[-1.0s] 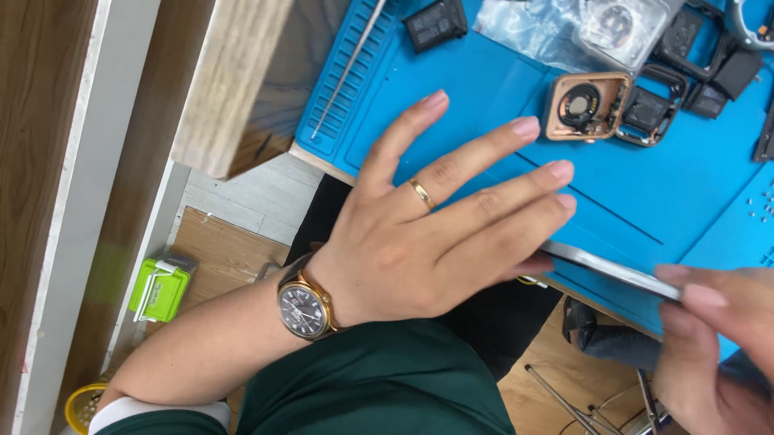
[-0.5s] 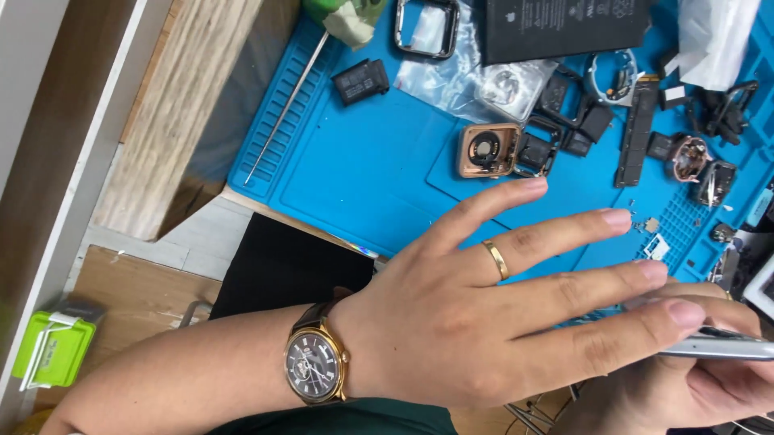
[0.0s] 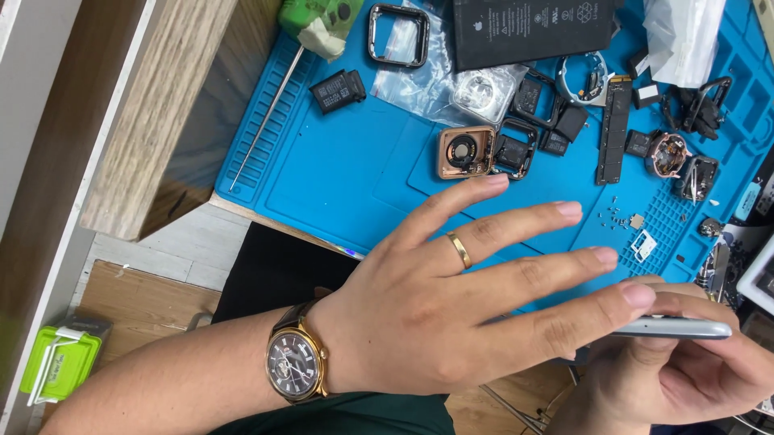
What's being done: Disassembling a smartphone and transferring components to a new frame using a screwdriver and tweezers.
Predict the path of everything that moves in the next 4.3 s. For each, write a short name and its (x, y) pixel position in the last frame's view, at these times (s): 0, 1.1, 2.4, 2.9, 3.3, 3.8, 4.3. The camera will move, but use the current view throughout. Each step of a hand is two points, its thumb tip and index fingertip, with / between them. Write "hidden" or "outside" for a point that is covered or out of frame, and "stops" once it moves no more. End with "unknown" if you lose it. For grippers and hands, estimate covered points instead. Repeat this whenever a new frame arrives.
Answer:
silver smartphone with back cover removed: (659, 327) (544, 304) (487, 333) (488, 337) (482, 336) (537, 312) (533, 361)
left hand: (578, 326)/(624, 292) (485, 281)/(499, 251) (458, 304)/(464, 305) (453, 322)/(444, 276) (444, 320)/(444, 295) (634, 366)/(515, 182) (507, 316)/(565, 324)
right hand: (654, 325)/(700, 332) (568, 350)/(574, 328) (487, 424)/(468, 399) (458, 420)/(462, 393) (459, 406)/(463, 391) (558, 353)/(586, 310) (613, 421)/(612, 404)

